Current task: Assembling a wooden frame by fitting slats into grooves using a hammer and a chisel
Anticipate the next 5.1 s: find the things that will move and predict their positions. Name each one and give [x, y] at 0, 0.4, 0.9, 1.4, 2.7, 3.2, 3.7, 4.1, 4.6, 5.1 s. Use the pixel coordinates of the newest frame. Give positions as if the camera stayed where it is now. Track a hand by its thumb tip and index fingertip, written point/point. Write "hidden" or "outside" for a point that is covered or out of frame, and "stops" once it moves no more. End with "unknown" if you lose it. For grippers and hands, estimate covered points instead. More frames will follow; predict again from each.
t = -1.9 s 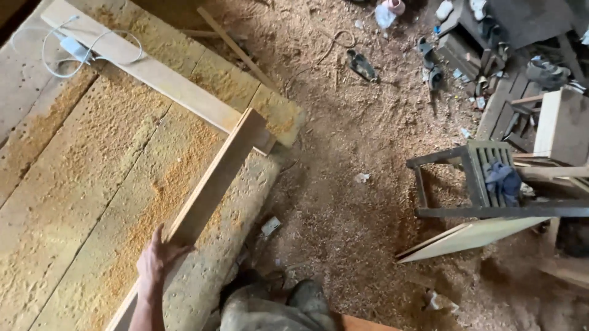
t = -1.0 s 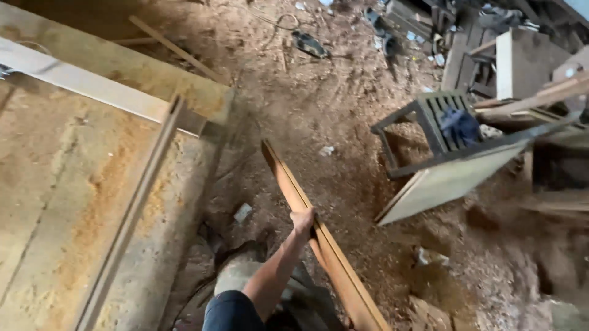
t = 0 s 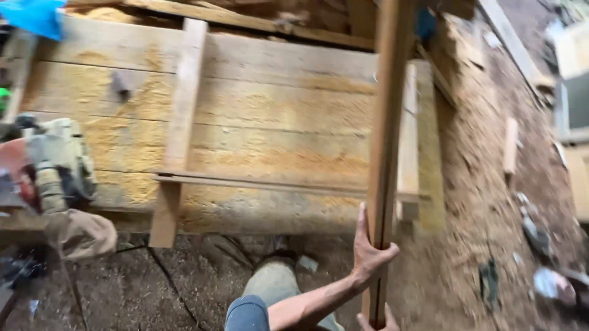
grooved wooden slat: [384, 175] [281, 172] [300, 157] [282, 153] [288, 171] stops
dark-handled chisel: hidden hidden hidden hidden hidden [23, 98] outside outside [199, 197] [186, 153]
left hand: [392, 244]/[361, 204] [307, 177]/[290, 177] [322, 158]/[289, 158] [300, 161]/[284, 162] [77, 283]/[82, 279] [15, 126]/[15, 124] outside outside [133, 176]/[123, 165] [183, 171]/[166, 163]
right hand: [360, 314]/[382, 301] [366, 233]/[358, 208] [370, 169]/[357, 160] [339, 190]/[337, 184] [226, 216]/[229, 212] unknown

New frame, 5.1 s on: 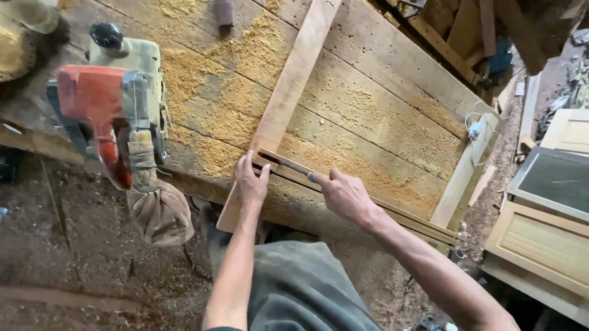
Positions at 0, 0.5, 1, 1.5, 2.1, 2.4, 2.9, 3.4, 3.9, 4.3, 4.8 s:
dark-handled chisel: [308, 175] [292, 173] [283, 168] [290, 170] [293, 165] [303, 173] [305, 177] [303, 174] [300, 174] [292, 167] [305, 174]
left hand: [269, 167]/[252, 150] [266, 156]/[260, 154] [265, 155]/[259, 153] [263, 155]/[257, 154] [264, 156]/[258, 153] [264, 157]/[259, 155] [262, 159]/[254, 154] [263, 161]/[244, 152] [261, 159]/[244, 151] [260, 162]/[247, 152] [253, 162]/[246, 156]
right hand: [324, 190]/[313, 179] [299, 188]/[299, 184] [288, 182]/[288, 181] [294, 187]/[293, 183] [302, 178]/[304, 182] [305, 178]/[312, 184] [307, 185]/[313, 181] [304, 180]/[309, 181] [302, 181]/[308, 175] [291, 169]/[297, 176] [316, 190]/[306, 173]

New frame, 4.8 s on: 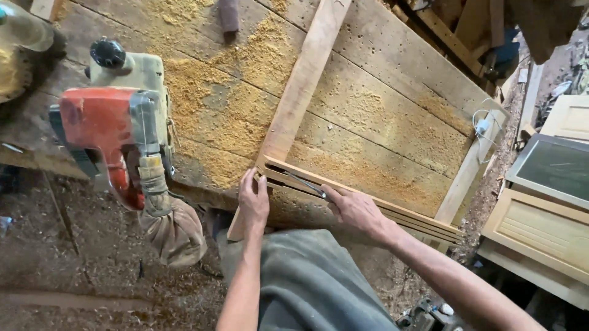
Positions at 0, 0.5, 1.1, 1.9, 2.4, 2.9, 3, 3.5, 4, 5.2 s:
dark-handled chisel: [318, 191] [302, 179] [297, 178] [295, 179] [291, 175] [306, 185] [307, 194] [304, 194] [299, 192] [299, 197]
left hand: [262, 176]/[255, 168] [269, 163]/[264, 157] [268, 161]/[264, 157] [264, 165]/[261, 158] [264, 165]/[254, 155] [250, 182]/[247, 173] [256, 184]/[250, 174] [265, 182]/[254, 173] [266, 183]/[247, 173] [264, 186]/[244, 174]
right hand: [330, 208]/[319, 190] [312, 201]/[306, 189] [310, 205]/[302, 189] [302, 197]/[304, 190] [294, 179]/[300, 187] [309, 197]/[305, 187] [315, 214]/[304, 192] [325, 217]/[314, 203] [320, 215]/[314, 207] [319, 222]/[307, 203]

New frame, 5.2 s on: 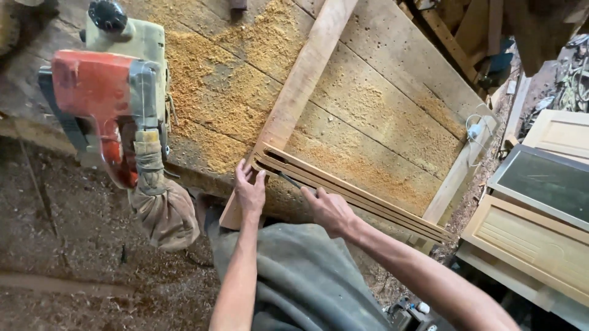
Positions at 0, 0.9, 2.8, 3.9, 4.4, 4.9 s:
dark-handled chisel: [298, 185] [294, 181] outside outside [218, 192] [231, 172]
claw hammer: hidden outside outside outside [288, 150] [333, 193]
left hand: [263, 172]/[243, 159] [263, 168]/[238, 154] outside outside [218, 225]/[223, 217] [261, 197]/[255, 188]
right hand: [317, 211]/[306, 192] [308, 201]/[298, 188] [281, 178]/[284, 169] [82, 155]/[75, 148] [272, 146]/[277, 153] [323, 195]/[326, 195]

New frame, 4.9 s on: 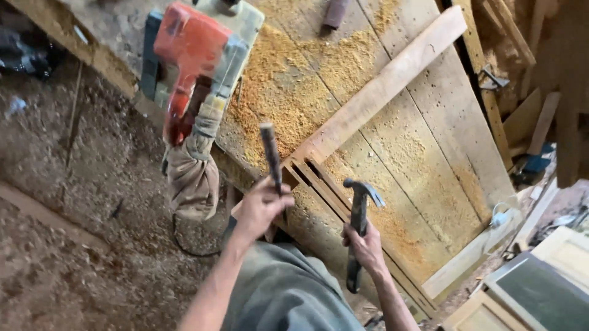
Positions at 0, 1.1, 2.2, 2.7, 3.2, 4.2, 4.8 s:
dark-handled chisel: [273, 167] [279, 143] [274, 149] [279, 162] [279, 171] [296, 180] [307, 193]
claw hammer: [358, 225] [329, 145] [307, 155] [379, 143] [324, 165] [385, 172] [322, 186]
left hand: [293, 201]/[289, 191] [290, 155]/[287, 153] [295, 163]/[287, 154] [297, 163]/[292, 160] [296, 172]/[290, 172] [311, 188]/[307, 186] [307, 180]/[301, 174]
right hand: [346, 224]/[348, 225] [327, 164]/[331, 131] [306, 162]/[298, 140] [366, 168]/[389, 125] [330, 185]/[316, 153] [368, 187]/[385, 157] [323, 199]/[313, 172]

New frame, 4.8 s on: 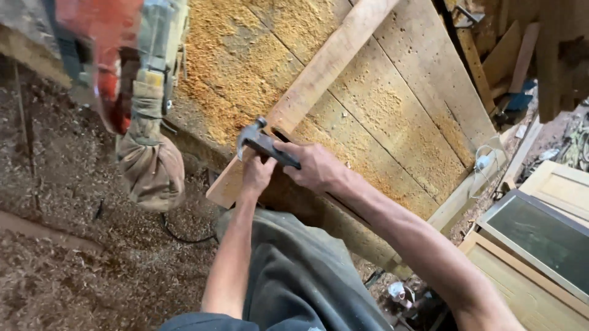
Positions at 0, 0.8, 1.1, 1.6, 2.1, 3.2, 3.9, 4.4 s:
grooved wooden slat: [336, 202] [336, 202] [336, 202] [336, 202] [336, 202] [336, 202] [336, 202] [343, 216]
dark-handled chisel: [276, 166] [294, 184] [309, 191] [297, 184] [281, 180] [281, 188] [304, 210] [321, 210]
claw hammer: [283, 157] [350, 209] [341, 231] [361, 216] [350, 210] [336, 179] [352, 153] [355, 150]
left hand: [275, 153]/[270, 147] [306, 180]/[301, 178] [312, 189]/[312, 185] [311, 183]/[307, 181] [297, 178]/[295, 174] [288, 179]/[284, 171] [310, 212]/[310, 207] [287, 175]/[264, 177]
right hand: [289, 170]/[274, 144] [357, 229]/[374, 205] [350, 254]/[357, 244] [374, 255]/[402, 236] [363, 243]/[384, 225] [336, 200]/[349, 176] [347, 180]/[358, 164] [331, 232]/[331, 219]

